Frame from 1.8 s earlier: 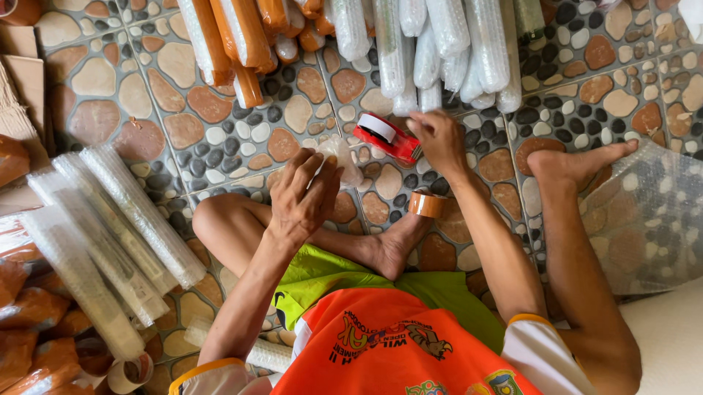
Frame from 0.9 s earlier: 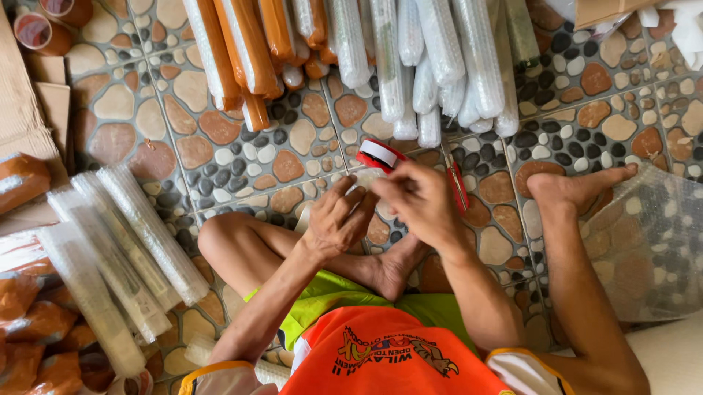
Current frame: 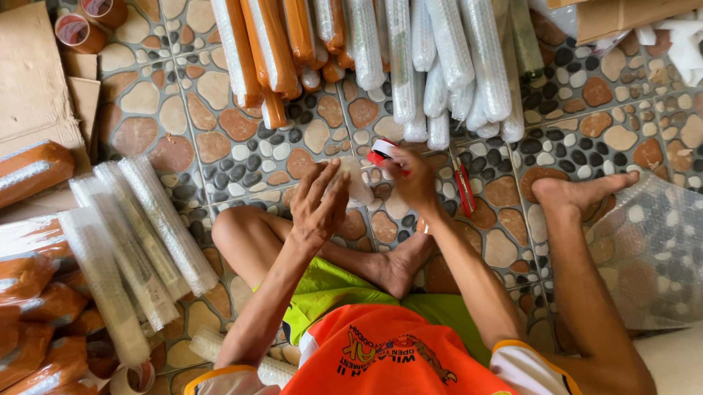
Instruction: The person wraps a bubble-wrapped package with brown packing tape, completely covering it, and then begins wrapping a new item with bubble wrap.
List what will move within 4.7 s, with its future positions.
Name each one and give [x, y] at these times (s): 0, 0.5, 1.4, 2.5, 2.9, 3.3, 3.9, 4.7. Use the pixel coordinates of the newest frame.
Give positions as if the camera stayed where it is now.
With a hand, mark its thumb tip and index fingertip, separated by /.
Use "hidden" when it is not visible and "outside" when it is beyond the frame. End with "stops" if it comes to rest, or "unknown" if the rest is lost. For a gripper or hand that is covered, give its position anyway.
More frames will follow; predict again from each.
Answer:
bubble-wrapped tube: [354, 179] [357, 177] [375, 174] [421, 17] stops
bubble-wrapped tube: [170, 225] [170, 225] [170, 225] [162, 216] [185, 172] [387, 185] [378, 179] [380, 170]
left hand: [346, 189]/[351, 178] [353, 187]/[359, 181] [368, 204]/[372, 169] [185, 218]/[147, 231] [203, 206]/[170, 183] [377, 239]/[384, 191] [377, 194]/[375, 167] [379, 162]/[387, 147]
right hand: [385, 170]/[388, 153] [429, 181]/[432, 175] [379, 194]/[393, 167] [432, 108]/[462, 81] [357, 186]/[357, 169] [391, 196]/[396, 157] [368, 202]/[393, 170] [398, 176]/[390, 169]

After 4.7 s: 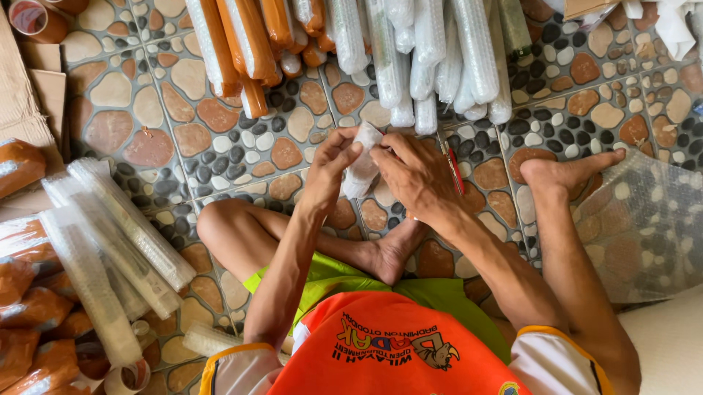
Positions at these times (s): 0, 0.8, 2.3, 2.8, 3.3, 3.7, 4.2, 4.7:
bubble-wrapped tube: [361, 159] [367, 173] [367, 152] [359, 176] [339, 183] [350, 190] [355, 187] [376, 184]
left hand: [360, 152]/[368, 135] [356, 170]/[364, 164] [364, 186]/[369, 179] [364, 200]/[357, 173] [335, 161]/[324, 165] [238, 163]/[256, 169] [356, 183]/[364, 174] [361, 187]/[371, 155]
right hand: [380, 165]/[371, 158] [362, 174]/[363, 167] [360, 161]/[378, 170] [362, 181]/[360, 152] [343, 217]/[355, 203] [344, 219]/[361, 199] [352, 218]/[367, 174] [387, 191]/[396, 195]

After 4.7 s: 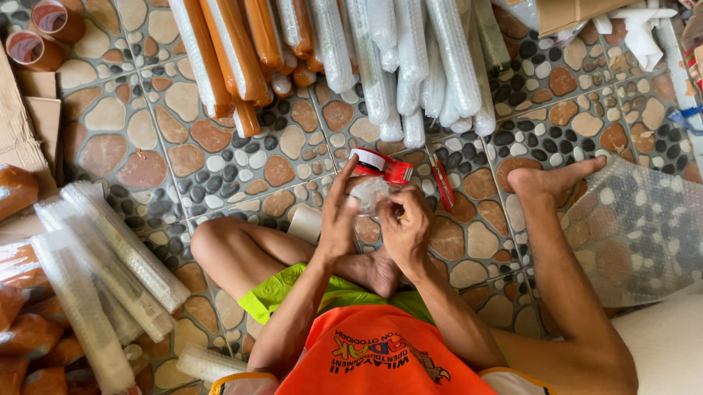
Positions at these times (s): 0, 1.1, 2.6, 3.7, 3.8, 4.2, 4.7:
bubble-wrapped tube: [368, 195] [362, 199] [337, 194] [331, 222] [327, 214] [303, 214] [351, 29]
bubble-wrapped tube: [127, 247] [127, 247] [127, 247] [127, 247] [127, 247] [127, 247] [113, 234]
left hand: [354, 199]/[363, 168] [365, 223]/[380, 174] [345, 184]/[338, 169] [363, 226]/[336, 205] [346, 215]/[322, 210] [235, 189]/[230, 192] [152, 240]/[104, 254]
right hand: [380, 202]/[388, 206] [373, 208]/[365, 203] [408, 185]/[416, 186] [320, 243]/[323, 207] [323, 250]/[329, 215] [353, 241]/[357, 211] [375, 126]/[390, 104]

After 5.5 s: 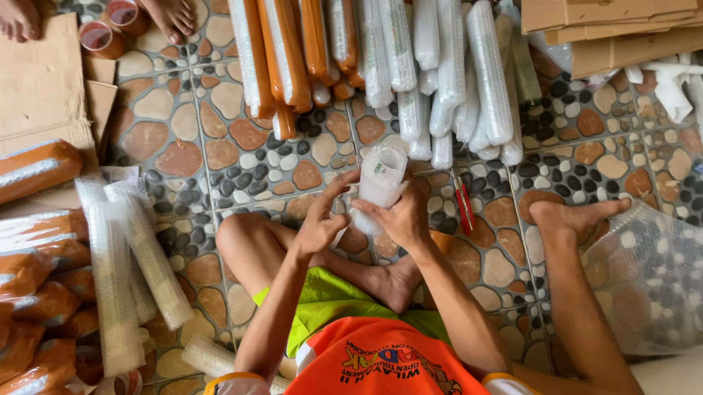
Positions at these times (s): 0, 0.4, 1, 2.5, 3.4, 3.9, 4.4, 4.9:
bubble-wrapped tube: [379, 187] [376, 188] [383, 188] [355, 193] [357, 188] [365, 186] [366, 186] [366, 197]
left hand: [348, 226]/[361, 177] [374, 198]/[369, 171] [372, 193]/[390, 178] [366, 189]/[366, 183] [372, 186]/[356, 190] [380, 184]/[365, 186] [380, 185]/[366, 188] [381, 192]/[364, 195]
right hand: [356, 211]/[388, 176] [365, 227]/[392, 187] [394, 199]/[385, 196] [414, 194]/[422, 198] [409, 198]/[412, 199] [413, 212]/[415, 206] [420, 221]/[422, 214] [623, 202]/[589, 214]

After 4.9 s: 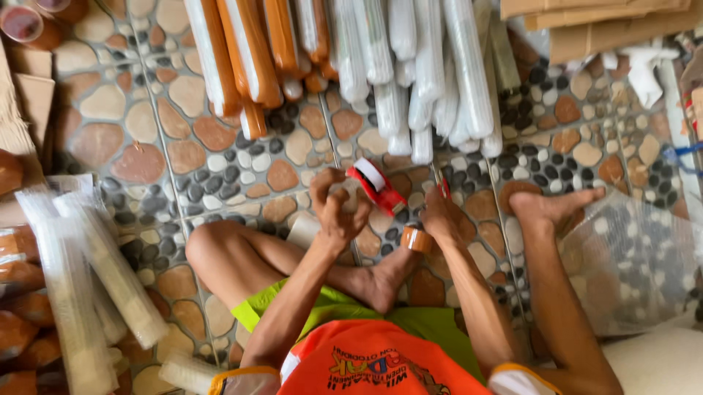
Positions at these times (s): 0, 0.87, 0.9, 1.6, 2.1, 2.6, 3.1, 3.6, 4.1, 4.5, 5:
red tape dispenser: [377, 187] [377, 187] [377, 187] [377, 187] [377, 187] [377, 187] [377, 187] [377, 187] [377, 187] [375, 175] [348, 150]
bubble-wrapped tube: [345, 197] [379, 181] [379, 184] [340, 191] [304, 196] [351, 192] [340, 179] [328, 165] [319, 177] [317, 177] [323, 176]
left hand: [362, 190]/[344, 195] [395, 199]/[381, 158] [393, 200]/[381, 158] [371, 217]/[338, 174] [207, 163]/[201, 164] [352, 195]/[355, 174] [346, 196]/[346, 172] [330, 189]/[337, 155] [314, 173]/[326, 170] [304, 184]/[306, 175] [327, 186]/[320, 175]
right hand: [606, 191]/[571, 200] [374, 190]/[400, 174] [373, 190]/[397, 174] [321, 212]/[341, 168] [372, 238]/[380, 194] [370, 218]/[393, 172] [360, 179]/[369, 177] [349, 184]/[338, 175] [324, 180]/[330, 164] [394, 190]/[397, 181] [380, 180]/[384, 185]

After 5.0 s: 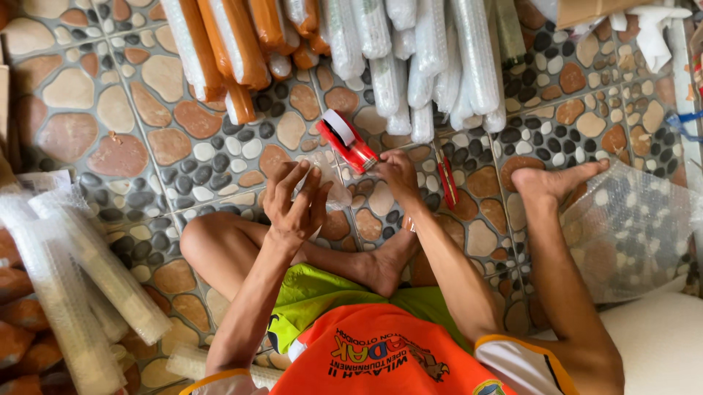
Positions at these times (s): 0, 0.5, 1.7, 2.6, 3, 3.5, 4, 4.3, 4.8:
red tape dispenser: [347, 143] [341, 156] stops
bubble-wrapped tube: [326, 181] [328, 184] [317, 215] outside [335, 31] stops
bubble-wrapped tube: [104, 268] [104, 268] [104, 268] [88, 241] [334, 146] [365, 189] [389, 194] [400, 191] [374, 199]
left hand: [329, 187]/[320, 176] [343, 182]/[336, 182] [347, 205]/[318, 201] [130, 257]/[90, 267] [304, 221]/[268, 179] [369, 210]/[365, 173] [383, 205]/[395, 186] [397, 190]/[417, 165] [361, 191]/[377, 179]
right hand: [380, 171]/[384, 176] [391, 172]/[399, 178] [315, 227]/[334, 190] [372, 51]/[405, 4] [345, 209]/[349, 163] [371, 219]/[379, 181] [404, 214]/[400, 205] [411, 206]/[409, 201] [375, 200]/[373, 192]

